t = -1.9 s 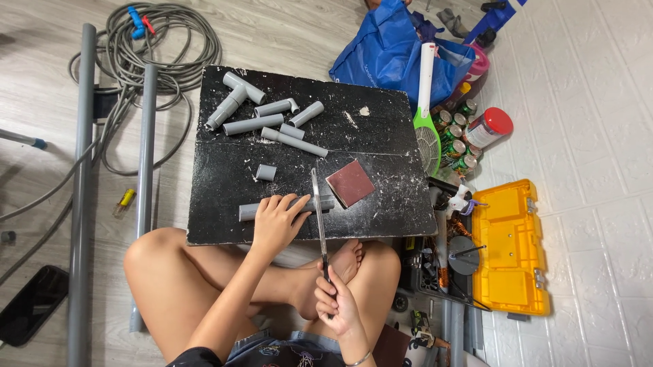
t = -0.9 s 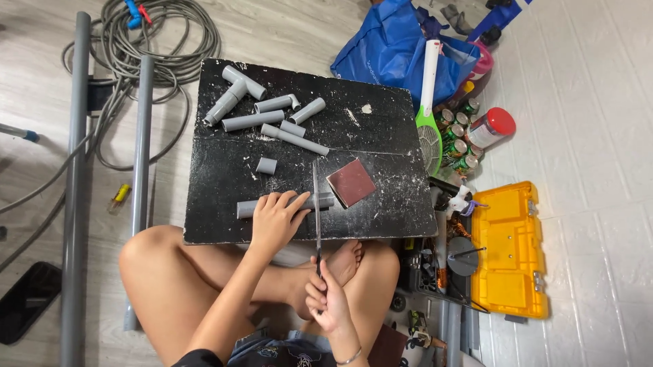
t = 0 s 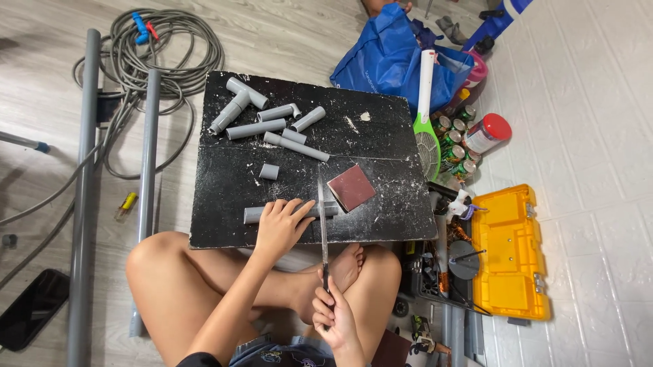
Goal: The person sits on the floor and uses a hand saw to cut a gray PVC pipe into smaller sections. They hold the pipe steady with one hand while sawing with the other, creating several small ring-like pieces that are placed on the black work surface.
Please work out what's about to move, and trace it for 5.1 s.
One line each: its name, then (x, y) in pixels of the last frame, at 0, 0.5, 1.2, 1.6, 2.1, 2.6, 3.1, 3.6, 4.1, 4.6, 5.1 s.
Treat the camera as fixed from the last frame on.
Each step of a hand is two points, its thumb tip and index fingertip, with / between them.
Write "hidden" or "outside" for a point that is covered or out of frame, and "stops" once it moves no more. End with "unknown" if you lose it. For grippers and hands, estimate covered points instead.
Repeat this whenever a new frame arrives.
small hand saw with black handle: (323, 232) (320, 214) (322, 212) (322, 223) (324, 239) (322, 218) (320, 254) (319, 215) (317, 207) (322, 218) (312, 193)
right hand: (333, 282)/(320, 272) (328, 254)/(317, 251) (330, 254)/(320, 252) (328, 263)/(319, 263) (333, 279)/(322, 281) (328, 256)/(318, 259) (325, 292)/(315, 300) (326, 243)/(316, 249) (321, 249)/(326, 251) (330, 255)/(335, 257) (319, 221)/(324, 218)

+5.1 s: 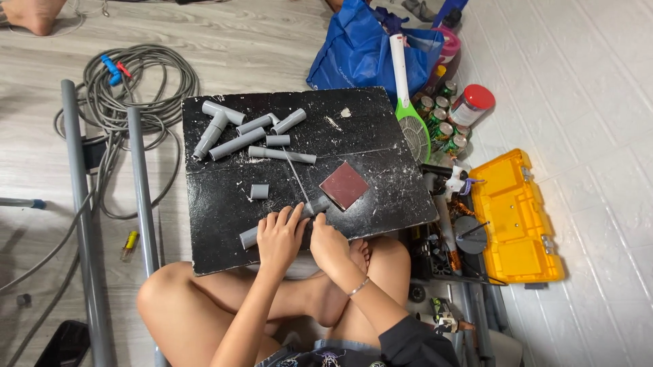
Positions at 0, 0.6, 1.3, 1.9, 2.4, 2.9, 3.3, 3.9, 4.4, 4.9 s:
small hand saw with black handle: (306, 200) (327, 239) (314, 210) (328, 242) (314, 210) (323, 235) (311, 196) (327, 240) (314, 212) (324, 238)
right hand: (318, 227)/(322, 222) (339, 277)/(344, 278) (322, 242)/(330, 236) (339, 283)/(344, 281) (321, 241)/(327, 241) (333, 276)/(337, 270) (319, 232)/(324, 230) (336, 280)/(343, 274) (319, 239)/(324, 242) (331, 277)/(335, 276)

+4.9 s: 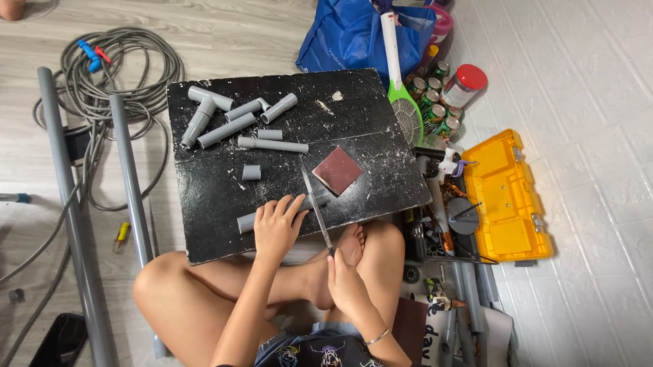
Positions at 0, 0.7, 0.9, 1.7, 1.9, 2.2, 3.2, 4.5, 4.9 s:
small hand saw with black handle: (321, 223) (311, 204) (321, 225) (309, 202) (314, 214) (324, 235) (318, 225) (321, 230) (306, 199)
right hand: (329, 262)/(333, 261) (321, 238)/(327, 233) (330, 266)/(336, 267) (320, 240)/(325, 241) (325, 252)/(331, 249) (338, 275)/(333, 269) (328, 267)/(332, 261) (330, 273)/(333, 271) (315, 232)/(319, 233)

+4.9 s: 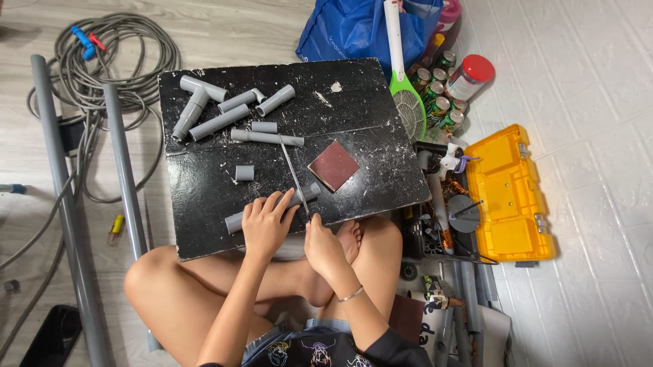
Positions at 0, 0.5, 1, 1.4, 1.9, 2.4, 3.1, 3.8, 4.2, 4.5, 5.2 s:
small hand saw with black handle: (300, 193) (314, 225) (304, 203) (299, 193) (312, 224) (304, 202) (312, 226) (306, 209) (306, 201) (299, 186) (305, 206)
right hand: (309, 226)/(313, 228) (323, 266)/(325, 263) (316, 243)/(320, 238) (309, 230)/(316, 224) (313, 267)/(319, 263) (314, 238)/(319, 233) (319, 262)/(326, 256) (311, 244)/(318, 238) (312, 236)/(318, 231) (305, 218)/(314, 214) (313, 240)/(316, 245)

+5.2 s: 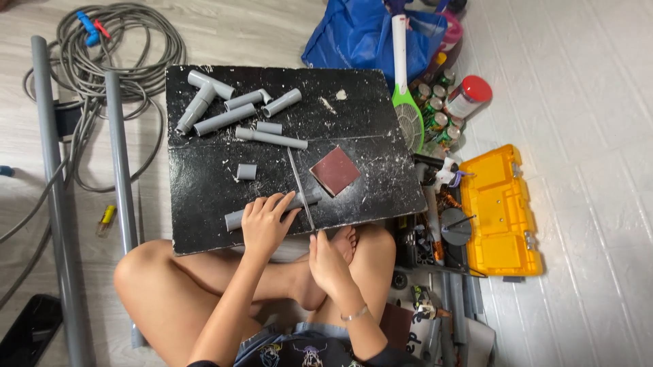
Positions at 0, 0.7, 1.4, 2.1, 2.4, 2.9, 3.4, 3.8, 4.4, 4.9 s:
small hand saw with black handle: (306, 206) (316, 234) (305, 203) (302, 192) (311, 215) (303, 195) (307, 205) (316, 229) (306, 199) (308, 204)
right hand: (313, 240)/(315, 246) (325, 276)/(329, 279) (311, 240)/(317, 234) (309, 224)/(316, 220) (319, 257)/(320, 259) (313, 229)/(316, 236) (315, 245)/(318, 249) (325, 268)/(327, 269) (314, 237)/(318, 239) (317, 243)/(319, 248)

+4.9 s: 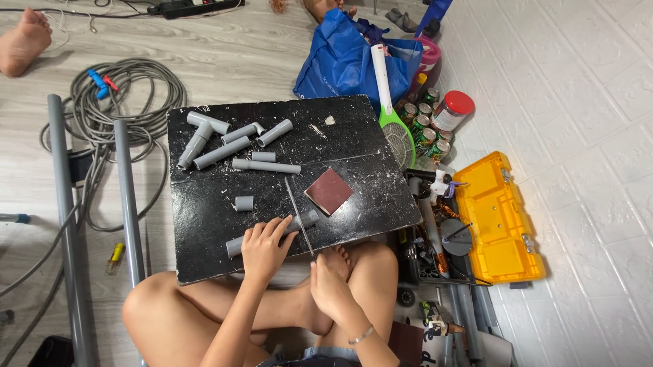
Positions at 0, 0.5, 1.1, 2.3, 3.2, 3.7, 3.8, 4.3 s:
small hand saw with black handle: (303, 228) (305, 235) (300, 218) (304, 227) (307, 244) (308, 241) (305, 235) (302, 232)
left hand: (292, 230)/(287, 215) (291, 228)/(285, 213) (290, 229)/(286, 214) (292, 229)/(286, 215) (288, 233)/(284, 217) (284, 234)/(278, 220) (284, 236)/(279, 222) (65, 290)/(63, 272)
right hand: (313, 266)/(316, 272) (314, 275)/(319, 269) (307, 248)/(312, 254) (313, 263)/(318, 261) (314, 285)/(316, 286) (320, 280)/(320, 281) (313, 272)/(315, 279) (311, 271)/(315, 279)

